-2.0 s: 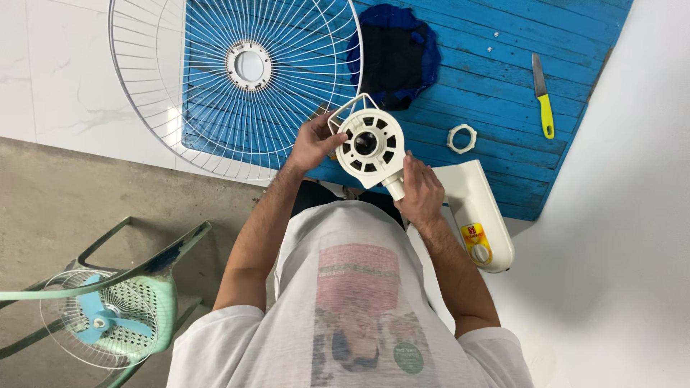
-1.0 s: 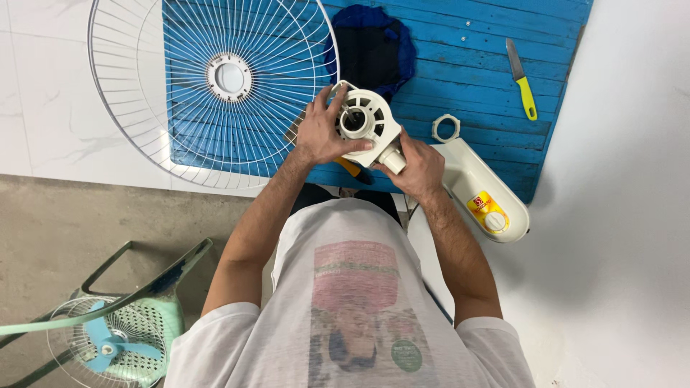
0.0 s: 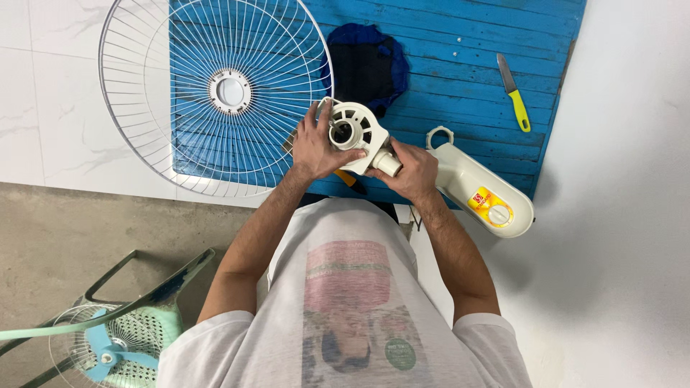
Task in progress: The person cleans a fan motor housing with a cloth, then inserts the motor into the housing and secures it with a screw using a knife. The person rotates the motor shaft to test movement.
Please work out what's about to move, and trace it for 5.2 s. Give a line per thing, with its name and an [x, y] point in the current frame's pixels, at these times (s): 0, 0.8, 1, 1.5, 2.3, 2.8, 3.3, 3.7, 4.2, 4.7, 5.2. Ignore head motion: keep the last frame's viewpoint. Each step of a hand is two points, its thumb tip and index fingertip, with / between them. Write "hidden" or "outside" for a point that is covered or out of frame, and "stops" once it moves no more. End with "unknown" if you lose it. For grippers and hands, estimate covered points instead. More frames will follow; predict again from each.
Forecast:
cream fan motor housing with vented cover and base: [355, 137] [356, 135] [360, 127] [364, 121] [361, 143] [367, 158] [369, 164] [371, 159] [381, 142] [381, 138] [375, 139]
left hand: [364, 157]/[329, 102] [364, 164]/[328, 101] [367, 149]/[331, 95] [363, 178]/[362, 131] [373, 173]/[346, 157] [378, 184]/[352, 163] [379, 184]/[373, 173] [381, 182]/[370, 165] [373, 159]/[354, 137] [359, 144]/[353, 136] [350, 144]/[350, 139]
right hand: [365, 174]/[391, 137] [374, 171]/[387, 127] [378, 159]/[394, 113] [386, 142]/[400, 103] [376, 183]/[395, 142] [381, 191]/[400, 161] [383, 176]/[403, 143] [388, 174]/[388, 133] [401, 127]/[397, 122] [407, 121]/[398, 123] [401, 128]/[407, 124]

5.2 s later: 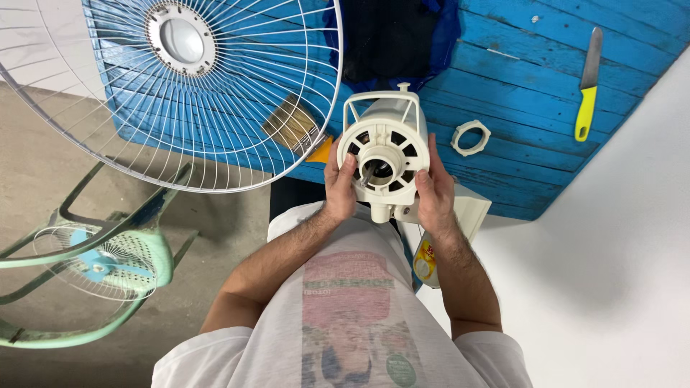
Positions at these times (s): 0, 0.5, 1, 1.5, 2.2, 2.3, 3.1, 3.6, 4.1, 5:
cream fan motor housing with vented cover and base: [384, 153] [385, 150] [390, 149] [388, 146] [401, 141] [403, 140] [406, 139] [393, 141] [382, 141] [388, 139]
left hand: [350, 155]/[352, 131] [352, 156]/[352, 128] [357, 157]/[350, 126] [386, 187]/[342, 125] [359, 152]/[350, 123] [357, 151]/[352, 125] [361, 148]/[356, 132] [352, 148]/[352, 126] [339, 153]/[352, 141] [356, 161]/[345, 130]
right hand: [420, 166]/[431, 135] [428, 160]/[427, 132] [433, 161]/[424, 136] [426, 160]/[415, 137] [442, 157]/[423, 145] [442, 156]/[424, 145] [454, 154]/[430, 147] [410, 181]/[412, 149] [417, 157]/[425, 118] [435, 143]/[430, 116]

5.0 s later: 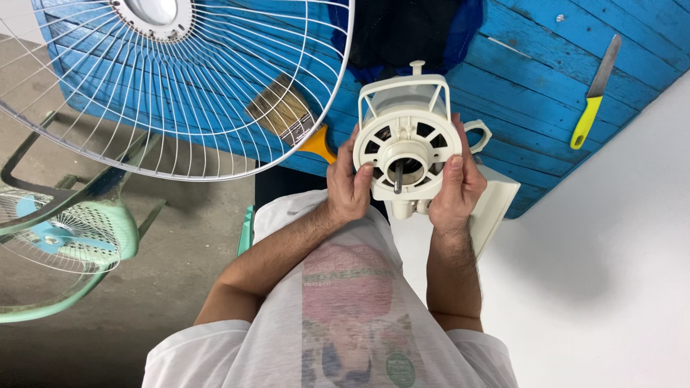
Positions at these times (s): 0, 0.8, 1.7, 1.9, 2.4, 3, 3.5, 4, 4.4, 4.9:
cream fan motor housing with vented cover and base: [408, 144] [401, 145] [396, 146] [399, 145] [404, 141] [396, 139] [406, 138] [404, 138] [399, 134] [398, 133]
left hand: [369, 164]/[359, 127] [365, 161]/[359, 122] [384, 188]/[342, 146] [417, 194]/[380, 137] [423, 202]/[391, 129] [405, 179]/[368, 118] [413, 182]/[384, 122] [412, 179]/[381, 121] [405, 173]/[377, 119] [403, 171]/[374, 118]
right hand: [460, 158]/[455, 125] [449, 166]/[451, 132] [445, 159]/[454, 126] [440, 172]/[446, 136] [376, 188]/[425, 167] [387, 188]/[423, 165] [380, 186]/[422, 162] [382, 188]/[422, 165] [384, 188]/[419, 164] [387, 190]/[417, 161]

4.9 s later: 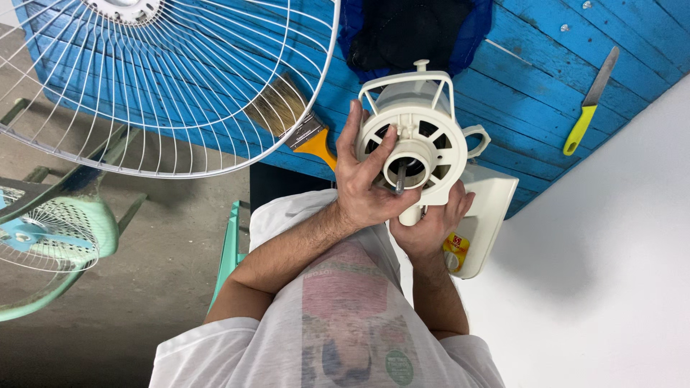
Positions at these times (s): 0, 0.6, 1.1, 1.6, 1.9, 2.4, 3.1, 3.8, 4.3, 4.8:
cream fan motor housing with vented cover and base: [413, 141] [417, 142] [405, 146] [401, 138] [400, 136] [401, 136] [414, 139] stops
left hand: [419, 179]/[394, 127] [426, 184]/[400, 129] [408, 185]/[382, 134] [373, 181]/[357, 129] [367, 183]/[355, 132] [399, 175]/[370, 127] [413, 175]/[398, 132] [413, 171]/[393, 131] [419, 164]/[393, 123] [430, 183]/[364, 108]
right hand: [397, 196]/[430, 169] [398, 194]/[428, 170] [391, 194]/[439, 168] [379, 194]/[438, 168] [377, 195]/[437, 170] [391, 201]/[448, 165] [398, 196]/[426, 165] [395, 196]/[425, 164] [395, 199]/[435, 161] [451, 186]/[443, 163]

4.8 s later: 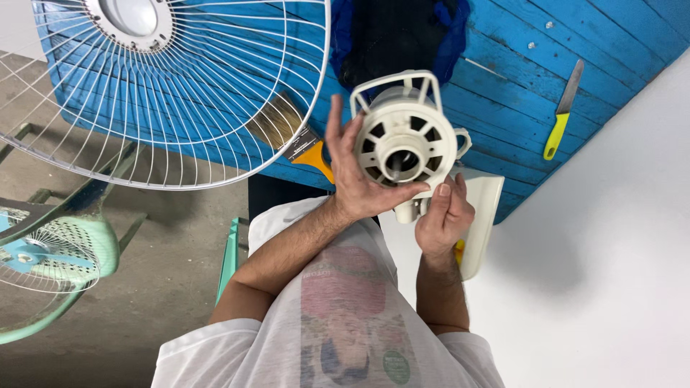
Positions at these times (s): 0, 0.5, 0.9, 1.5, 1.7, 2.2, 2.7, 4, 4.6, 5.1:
cream fan motor housing with vented cover and base: [405, 142] [403, 145] [416, 151] [408, 159] [404, 156] [409, 155] [419, 156] [417, 153] stops
left hand: [423, 183]/[358, 117] [413, 184]/[368, 119] [417, 163]/[385, 117] [427, 184]/[411, 144] [417, 179]/[408, 145] [421, 180]/[409, 144] [432, 191]/[418, 155] [424, 180]/[405, 148] [429, 176]/[409, 145] [429, 177]/[400, 141]
right hand: [444, 186]/[435, 166] [439, 170]/[448, 141] [457, 161]/[458, 137] [404, 199]/[442, 179] [408, 200]/[446, 174] [407, 199]/[443, 176] [411, 196]/[439, 176] [419, 199]/[457, 168] [526, 126]/[535, 109] [537, 57]/[554, 42]

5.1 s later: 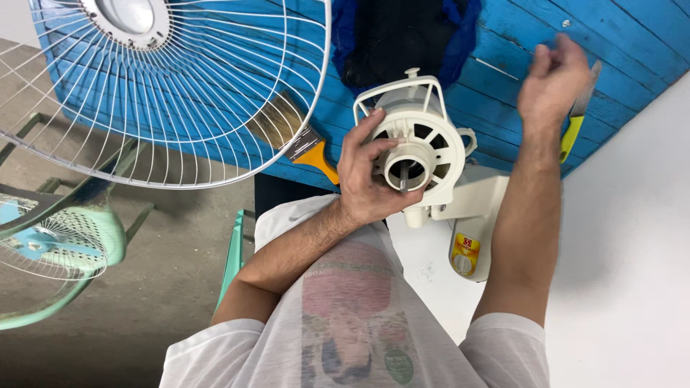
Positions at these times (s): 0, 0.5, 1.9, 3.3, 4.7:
cream fan motor housing with vented cover and base: [413, 150] [403, 144] [393, 138] [398, 152] [390, 148]
small silver screw: hidden hidden hidden [362, 161] [372, 141]
left hand: [423, 177]/[393, 139] [404, 190]/[336, 135] [356, 157]/[361, 110] [360, 162]/[366, 115] [353, 161]/[372, 119]
right hand: [543, 50]/[561, 34] [462, 204]/[445, 199] [451, 195]/[456, 181] [410, 161]/[400, 146] [411, 149]/[401, 135]

